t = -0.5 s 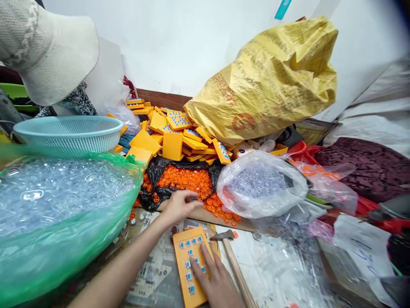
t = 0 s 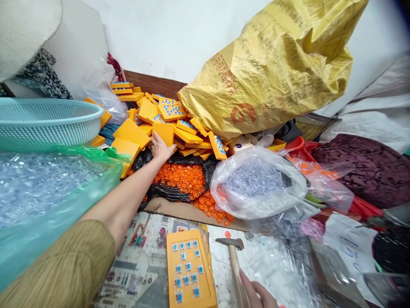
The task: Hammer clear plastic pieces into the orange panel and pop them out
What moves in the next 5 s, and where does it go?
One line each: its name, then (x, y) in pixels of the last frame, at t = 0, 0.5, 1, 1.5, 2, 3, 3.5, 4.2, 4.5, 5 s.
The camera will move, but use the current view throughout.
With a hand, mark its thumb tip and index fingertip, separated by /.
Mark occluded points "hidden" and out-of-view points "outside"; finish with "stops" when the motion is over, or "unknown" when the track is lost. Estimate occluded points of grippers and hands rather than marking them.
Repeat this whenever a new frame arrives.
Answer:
orange panel with blue switches: (163, 135) (159, 209) (124, 272) stops
wooden-handled hammer: (229, 276) (234, 281) (221, 287) (224, 285) (227, 293) (228, 296) (227, 295) (210, 275) (205, 281) (222, 275)
left hand: (175, 146)/(155, 133) (163, 209)/(153, 187) (166, 208)/(172, 203) (180, 206)/(182, 207) (171, 223)/(176, 227) (171, 220)/(173, 220) (171, 213)/(173, 211) (172, 249)/(178, 222) (173, 250)/(177, 219) (176, 225)/(178, 209)

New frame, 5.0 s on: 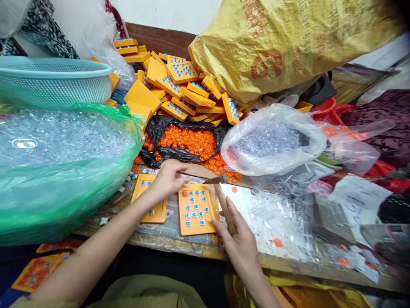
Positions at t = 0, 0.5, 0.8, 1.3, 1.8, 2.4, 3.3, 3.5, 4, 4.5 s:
wooden-handled hammer: (227, 214) (223, 217) (233, 215) (232, 216) (231, 216) (236, 217) (214, 218) (228, 216) (222, 212) (220, 219)
left hand: (188, 178)/(189, 166) (195, 153)/(197, 149) (189, 158)/(194, 156) (194, 156)/(196, 153) (198, 169)/(201, 169) (193, 186)/(199, 167) (192, 196)/(186, 169) stops
right hand: (216, 218)/(223, 197) (214, 221)/(221, 201) (222, 216)/(233, 200) (222, 215)/(231, 201) (222, 215)/(231, 201) (228, 220)/(231, 203) (220, 227)/(211, 206) (224, 224)/(221, 203) (223, 224)/(217, 202) (221, 225)/(216, 204)

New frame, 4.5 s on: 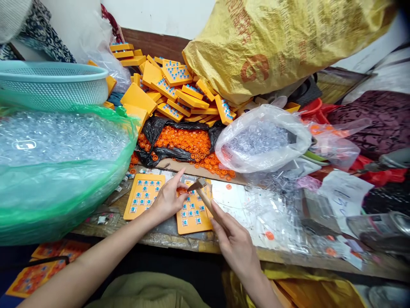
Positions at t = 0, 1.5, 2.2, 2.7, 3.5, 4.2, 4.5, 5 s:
wooden-handled hammer: (215, 214) (227, 216) (222, 211) (224, 221) (220, 214) (231, 219) (237, 222) (230, 222)
left hand: (187, 193)/(185, 168) (194, 191)/(197, 179) (185, 166)/(187, 163) (190, 165)/(190, 167) (197, 194)/(201, 176) (196, 171)/(198, 174) (197, 182)/(204, 174) (199, 198)/(204, 179)
right hand: (216, 220)/(211, 200) (223, 220)/(225, 201) (212, 212)/(223, 196) (214, 209)/(223, 195) (225, 223)/(219, 204) (224, 215)/(232, 202) (229, 224)/(233, 207) (231, 234)/(228, 213)

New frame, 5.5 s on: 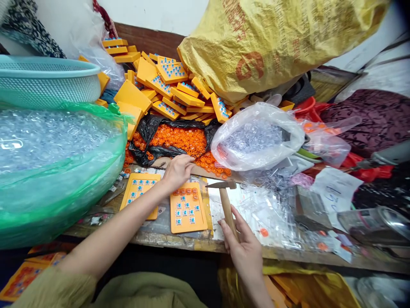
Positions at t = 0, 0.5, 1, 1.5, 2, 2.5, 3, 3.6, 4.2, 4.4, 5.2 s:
wooden-handled hammer: (229, 220) (230, 218) (215, 230) (214, 227) (229, 221) (229, 221) (218, 234) (218, 236) (206, 238) (206, 238) (227, 220)
left hand: (193, 168)/(196, 164) (188, 172)/(191, 175) (189, 207)/(192, 191) (188, 207)/(189, 186) (176, 159)/(177, 155) (177, 162)/(179, 162) (178, 214)/(182, 202) (180, 215)/(179, 198) (179, 214)/(179, 197) (177, 216)/(179, 196) (189, 172)/(190, 168)
right hand: (222, 222)/(229, 206) (223, 218)/(231, 204) (217, 241)/(212, 219) (218, 242)/(213, 218) (223, 221)/(230, 206) (222, 222)/(229, 206) (217, 245)/(216, 224) (217, 250)/(212, 228) (215, 252)/(203, 228) (213, 252)/(202, 228) (219, 222)/(228, 206)

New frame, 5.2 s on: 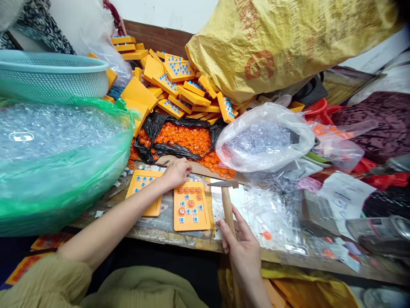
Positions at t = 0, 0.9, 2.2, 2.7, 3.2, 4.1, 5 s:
wooden-handled hammer: (229, 220) (229, 235) (229, 240) (238, 226) (212, 246) (210, 247) (249, 247)
small orange cap: (198, 190) (198, 190) (198, 190) (198, 190) (198, 190) (198, 190) (205, 195)
left hand: (192, 171)/(194, 167) (188, 190)/(190, 183) (195, 203)/(200, 187) (196, 187)/(199, 182) (181, 222)/(184, 203) (183, 220)/(180, 203) (190, 196)/(184, 186)
right hand: (222, 222)/(231, 206) (223, 241)/(226, 222) (227, 247)/(226, 227) (229, 232)/(236, 215) (220, 265)/(214, 239) (217, 265)/(210, 239) (214, 219)/(211, 204)

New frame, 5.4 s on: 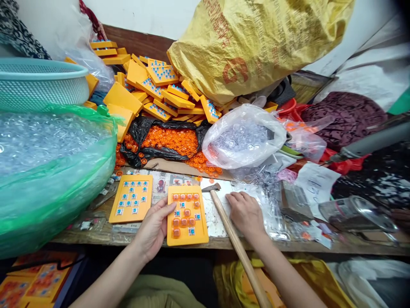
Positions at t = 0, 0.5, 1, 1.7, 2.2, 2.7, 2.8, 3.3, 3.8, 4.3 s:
orange panel with blue switches: (186, 216) (190, 217) (191, 219) (190, 221) (188, 220) (187, 213) (187, 212) (186, 207) stops
clear plastic strip: hidden (190, 206) (192, 213) (190, 214) (189, 211) (187, 201) (185, 200) (186, 198) (185, 198) (183, 200)
clear plastic strip: hidden hidden hidden hidden hidden hidden (234, 186) (190, 226) (189, 227) (185, 223)
left hand: (177, 203)/(178, 194) (181, 204)/(179, 191) (186, 206)/(180, 193) (186, 210)/(182, 196) (185, 207)/(179, 193) (176, 201)/(181, 196) (174, 201)/(180, 195) (199, 230)/(176, 192) (203, 233)/(174, 195) (193, 223)/(174, 199)
right hand: (236, 203)/(225, 199) (202, 209)/(201, 201) (196, 208)/(210, 194) (196, 210)/(209, 197) (197, 206)/(206, 196) (237, 195)/(228, 187) (233, 194)/(229, 186) (205, 224)/(207, 220) (205, 222)/(206, 218) (197, 219)/(207, 217)

